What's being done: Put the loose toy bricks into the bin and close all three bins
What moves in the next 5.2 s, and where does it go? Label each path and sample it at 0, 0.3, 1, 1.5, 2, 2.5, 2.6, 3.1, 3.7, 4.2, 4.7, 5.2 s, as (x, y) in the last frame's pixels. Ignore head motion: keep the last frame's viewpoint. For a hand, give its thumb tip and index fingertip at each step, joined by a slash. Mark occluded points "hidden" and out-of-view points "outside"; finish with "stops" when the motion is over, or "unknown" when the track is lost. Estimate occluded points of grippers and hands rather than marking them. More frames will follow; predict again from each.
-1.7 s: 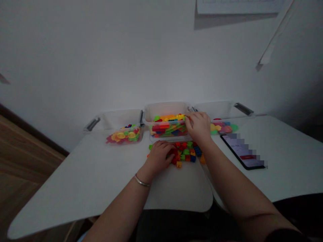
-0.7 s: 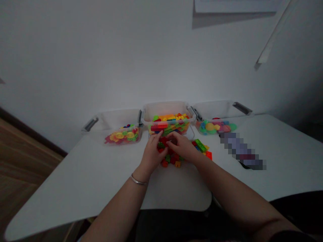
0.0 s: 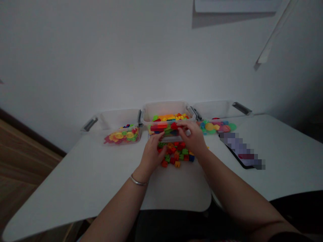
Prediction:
red toy brick: (174, 126) (184, 115) (179, 117) stops
red toy brick: hidden hidden hidden hidden (179, 145) (178, 135) (183, 126) (192, 115) (185, 118) stops
left hand: (163, 146)/(165, 133) (162, 147)/(166, 137) (162, 147)/(166, 141) (161, 147)/(165, 141) (162, 148)/(165, 142) (161, 148)/(166, 144) (162, 149)/(166, 145) (162, 149)/(165, 145) (162, 149)/(166, 144) (162, 149)/(165, 143) (160, 147)/(162, 143) (162, 146)/(162, 142)
right hand: (179, 129)/(176, 127) (189, 117)/(185, 116) (183, 122)/(181, 114) (176, 147)/(173, 147) (180, 147)/(176, 149) (177, 137)/(174, 136) (181, 129)/(181, 129) (191, 116)/(190, 113) (187, 121)/(185, 115) (185, 125)/(185, 112) (170, 143)/(167, 141) (169, 148)/(164, 144)

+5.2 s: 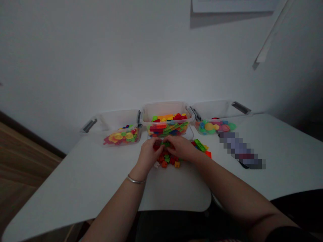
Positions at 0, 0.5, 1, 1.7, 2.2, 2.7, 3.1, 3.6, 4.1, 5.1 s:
light green toy brick: (166, 143) (177, 127) (185, 115) (186, 115) (186, 115) (186, 115) (186, 115) (186, 115) hidden hidden
yellow toy brick: hidden hidden hidden hidden hidden hidden hidden (181, 124) (188, 115) (188, 116)
right hand: (168, 148)/(164, 144) (178, 131)/(175, 127) (189, 119)/(185, 115) (185, 124)/(186, 114) (171, 146)/(167, 144) (170, 147)/(169, 146) (172, 147)/(169, 147) (182, 128)/(178, 122) (184, 125)/(182, 116) (178, 136)/(176, 137)

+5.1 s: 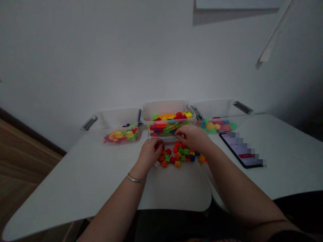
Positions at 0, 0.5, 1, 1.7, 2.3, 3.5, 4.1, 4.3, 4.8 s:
left hand: (160, 146)/(163, 142) (159, 145)/(162, 141) (159, 145)/(163, 142) (160, 145)/(163, 142) (160, 146)/(163, 143) (114, 122)/(114, 119) (125, 125)/(127, 128) (132, 127)/(134, 125) (164, 151)/(165, 146)
right hand: (179, 135)/(177, 135) (180, 145)/(183, 146) (181, 147)/(184, 147) (179, 145)/(182, 145) (179, 147)/(180, 145) (166, 143)/(163, 143) (171, 139)/(171, 142) (171, 139)/(169, 141) (170, 143)/(169, 143)

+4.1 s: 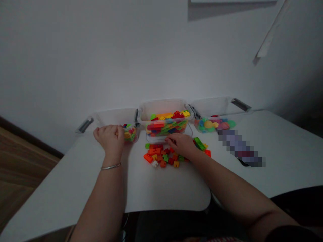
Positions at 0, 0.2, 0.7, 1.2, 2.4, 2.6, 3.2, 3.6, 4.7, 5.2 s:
orange toy brick: hidden hidden hidden hidden (174, 120) (185, 110) (180, 111) (177, 112) stops
long green toy brick: (199, 143) (199, 143) (199, 143) (199, 143) (199, 143) (199, 143) (199, 143) (199, 143) (193, 123) (166, 104)
left hand: (119, 127)/(122, 130) (127, 129)/(129, 126) (160, 152)/(162, 147) (161, 151)/(163, 146) (157, 143)/(163, 134) (158, 144)/(164, 137) (158, 144)/(164, 138) (157, 144)/(163, 140) (156, 144)/(161, 141) (156, 144)/(161, 142)
right hand: (167, 140)/(167, 142) (167, 140)/(166, 141) (166, 144)/(165, 144) (166, 144)/(164, 144) (178, 123)/(174, 119) (188, 113)/(185, 109) (180, 114)/(177, 109) (186, 114)/(184, 112) (192, 126)/(189, 118) (163, 105)/(160, 99)

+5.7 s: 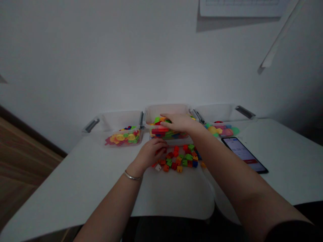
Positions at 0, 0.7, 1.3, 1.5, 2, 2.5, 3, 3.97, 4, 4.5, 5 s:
long green toy brick: (174, 115) (172, 122) stops
red toy brick: hidden hidden hidden hidden (181, 134) (194, 115) (192, 119) stops
right hand: (160, 123)/(161, 116) (177, 133)/(173, 133) (174, 151)/(171, 154) (173, 151)/(171, 154) (183, 135)/(178, 135) (195, 118)/(194, 115) (195, 121)/(192, 121) (203, 148)/(205, 148) (203, 148)/(205, 148) (204, 145)/(206, 146) (178, 148)/(176, 144)

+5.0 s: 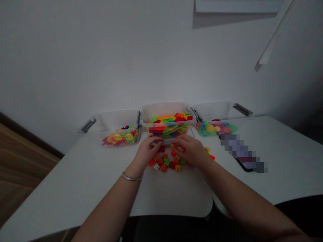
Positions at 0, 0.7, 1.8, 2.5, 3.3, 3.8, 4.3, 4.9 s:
small yellow toy piece: (172, 145) (136, 130) hidden hidden hidden hidden hidden hidden
small green toy brick: hidden (149, 148) (149, 148) (149, 148) (168, 148) (179, 131) (179, 120) hidden
left hand: (161, 143)/(164, 141) (135, 133)/(134, 128) (133, 133)/(134, 127) (147, 150)/(152, 148) (168, 151)/(171, 145) (157, 147)/(161, 141) (153, 146)/(157, 145) (153, 146)/(157, 145)
right hand: (174, 147)/(172, 143) (172, 151)/(167, 148) (174, 151)/(170, 150) (174, 151)/(170, 150) (172, 150)/(170, 146) (182, 134)/(179, 130) (180, 119)/(177, 117) (178, 127)/(175, 118)

